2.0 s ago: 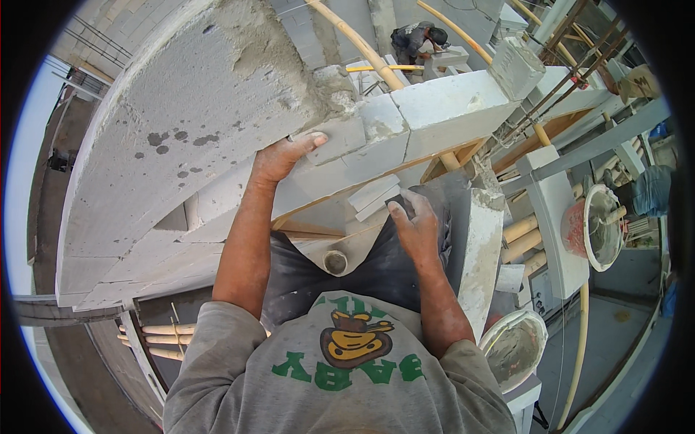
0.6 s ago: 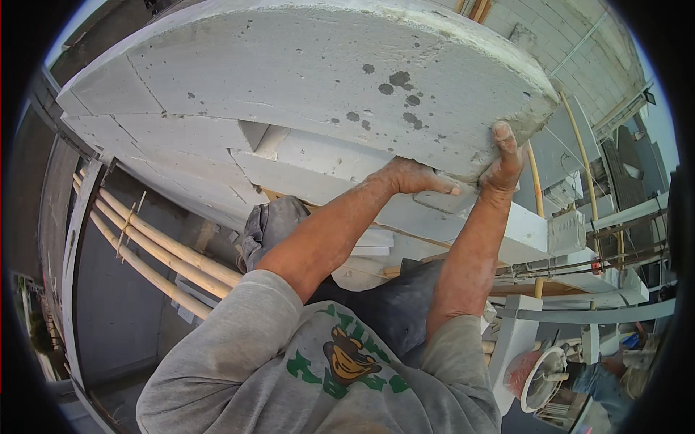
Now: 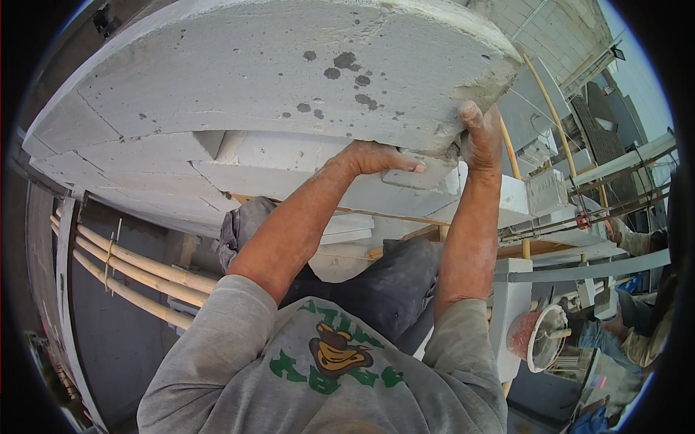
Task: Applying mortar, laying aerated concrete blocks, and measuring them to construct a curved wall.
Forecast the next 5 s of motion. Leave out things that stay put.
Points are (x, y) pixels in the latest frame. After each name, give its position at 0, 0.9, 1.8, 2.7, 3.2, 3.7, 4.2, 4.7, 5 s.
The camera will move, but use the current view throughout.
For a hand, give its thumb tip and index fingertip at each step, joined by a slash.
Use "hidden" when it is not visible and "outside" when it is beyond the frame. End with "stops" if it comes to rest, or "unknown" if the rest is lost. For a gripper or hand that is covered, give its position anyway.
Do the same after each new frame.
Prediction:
small aerated concrete block with mortar: (421, 170) (415, 175) (414, 175) (411, 170) (418, 169) (411, 164) (409, 162) (417, 164) (420, 165)
left hand: (422, 174)/(421, 142) (413, 178)/(413, 157) (415, 180)/(415, 160) (391, 158)/(394, 133) (386, 146)/(388, 123) (320, 96)/(347, 88) (318, 87)/(351, 72) stops
right hand: (470, 113)/(463, 75) (425, 169)/(445, 123) (425, 169)/(446, 125) (408, 163)/(456, 136) (397, 167)/(463, 148) (395, 178)/(460, 140) (398, 174)/(454, 139) (408, 179)/(458, 136) (398, 173)/(463, 151)

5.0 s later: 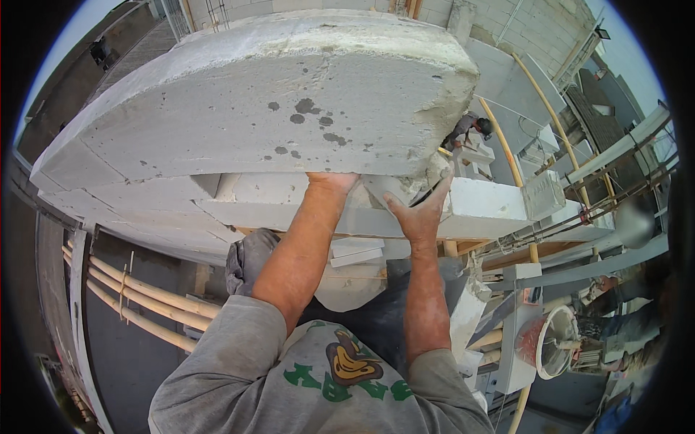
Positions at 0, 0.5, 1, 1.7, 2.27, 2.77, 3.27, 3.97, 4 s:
small aerated concrete block with mortar: (407, 187) (403, 186) (405, 184) (411, 186) (420, 188) (429, 195) (436, 208) (437, 243) (436, 244)
right hand: (387, 197)/(449, 167) (395, 197)/(451, 155) (397, 199)/(456, 157) (388, 201)/(458, 176) (389, 204)/(463, 197) (400, 214)/(473, 207) (407, 228)/(482, 221) (422, 261)/(483, 247) (422, 262)/(481, 248)

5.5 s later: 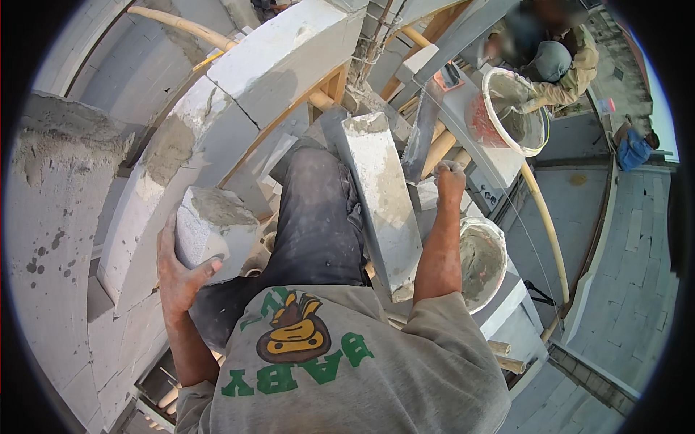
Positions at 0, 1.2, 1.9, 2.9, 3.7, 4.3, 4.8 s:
small aerated concrete block with mortar: (215, 231) (242, 208) (245, 217) (245, 221) (244, 213) (216, 251) (202, 273)
wooden-handled mortar trowel: (469, 280) (456, 294) (494, 297) (461, 220) (482, 344) (322, 132) (240, 116)
left hand: (218, 260)/(175, 212) (212, 223)/(218, 197) (216, 225)/(227, 205) (220, 254)/(220, 188) (214, 233)/(235, 194) (198, 282)/(196, 228) (193, 299)/(189, 262)
right hand: (439, 162)/(438, 162) (458, 287)/(468, 289) (481, 332)/(490, 326) (434, 290)/(440, 278) (483, 369)/(483, 374) (372, 197)/(377, 186) (273, 144)/(284, 133)

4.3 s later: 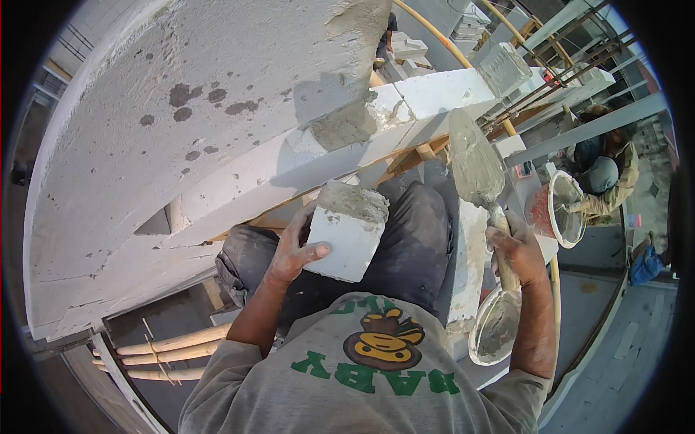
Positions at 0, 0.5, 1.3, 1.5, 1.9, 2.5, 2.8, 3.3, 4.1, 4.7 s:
small aerated concrete block with mortar: (347, 231) (305, 247) (296, 246) (297, 247) (299, 246) (302, 245) (304, 244) (305, 243) (303, 243) (305, 237)
wooden-handled mortar trowel: (481, 179) (435, 137) (377, 160) (366, 164) (365, 166) (361, 165) (389, 147) (414, 118) (351, 157) (543, 326)
left hand: (326, 251)/(322, 203) (289, 267)/(285, 231) (280, 261)/(278, 231) (281, 262)/(279, 231) (282, 261)/(278, 232) (287, 259)/(281, 231) (290, 256)/(283, 231) (291, 256)/(282, 229) (290, 254)/(281, 230) (284, 238)/(291, 227)
right hand: (493, 235)/(491, 230) (453, 171)/(452, 166) (384, 204)/(393, 202) (372, 209)/(383, 203) (372, 212)/(383, 201) (370, 217)/(381, 204) (410, 193)/(412, 184) (440, 149)/(440, 134) (391, 197)/(390, 190) (500, 355)/(513, 350)

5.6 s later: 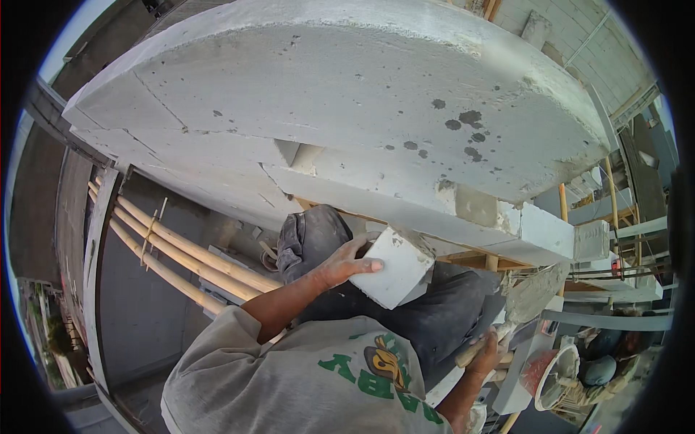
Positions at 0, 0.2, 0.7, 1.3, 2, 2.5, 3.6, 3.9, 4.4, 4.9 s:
small aerated concrete block with mortar: (392, 267) (392, 249) (391, 238) (392, 254) (349, 242) (395, 257) (452, 267) (451, 272) (558, 243) (569, 230)
wooden-handled mortar trowel: (526, 302) (509, 290) (485, 275) (434, 261) (495, 300) (487, 418) (486, 415) (486, 415) hidden hidden
left hand: (382, 267)/(385, 238) (382, 269)/(371, 212) (385, 263)/(361, 200) (380, 281)/(366, 213) (330, 237)/(344, 222) (385, 242)/(390, 237) (436, 244)/(441, 256) (440, 266)/(435, 255) (397, 211)/(385, 185) (343, 153)/(339, 143)
right hand: (490, 331)/(493, 329) (472, 323)/(481, 318) (456, 314)/(466, 317) (421, 308)/(432, 303) (458, 341)/(464, 347) (462, 432)/outside (481, 302)/(486, 293) (465, 292)/(474, 275) (544, 245)/(578, 257) (557, 246)/(585, 265)

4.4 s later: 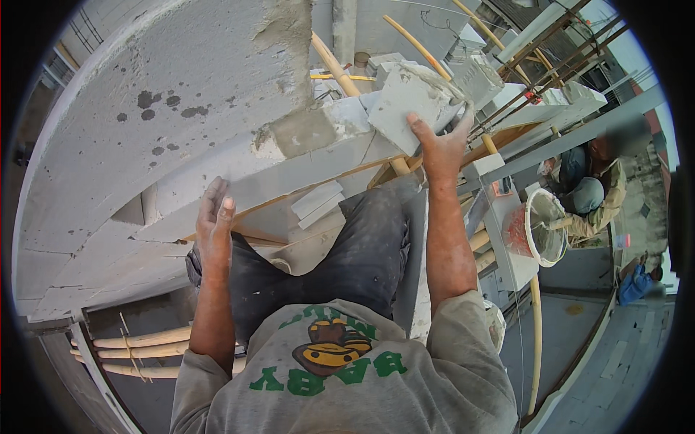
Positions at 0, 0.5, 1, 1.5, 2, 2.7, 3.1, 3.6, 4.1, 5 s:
small aerated concrete block with mortar: (413, 106) (434, 87) stops
red tape measure: (533, 95) (533, 95) (533, 95) (533, 95) hidden hidden hidden (521, 126) (508, 172) (226, 210)
left hand: (227, 198)/(218, 181) (160, 187)/(164, 177) (147, 194)/(152, 187) (207, 161)/(187, 155) (196, 176)/(188, 171) (206, 174)/(197, 188) (209, 163)/(203, 183) (207, 172)/(207, 177) (226, 165)/(219, 163) (259, 219)/(245, 190)
right hand: (405, 119)/(464, 105) (437, 111)/(487, 110) (528, 156)/(523, 156) (503, 139)/(503, 142) (518, 99)/(532, 95) (500, 89)/(508, 86) (519, 88)/(524, 90) (525, 121)/(521, 121) (508, 176)/(507, 170) (268, 200)/(279, 188)

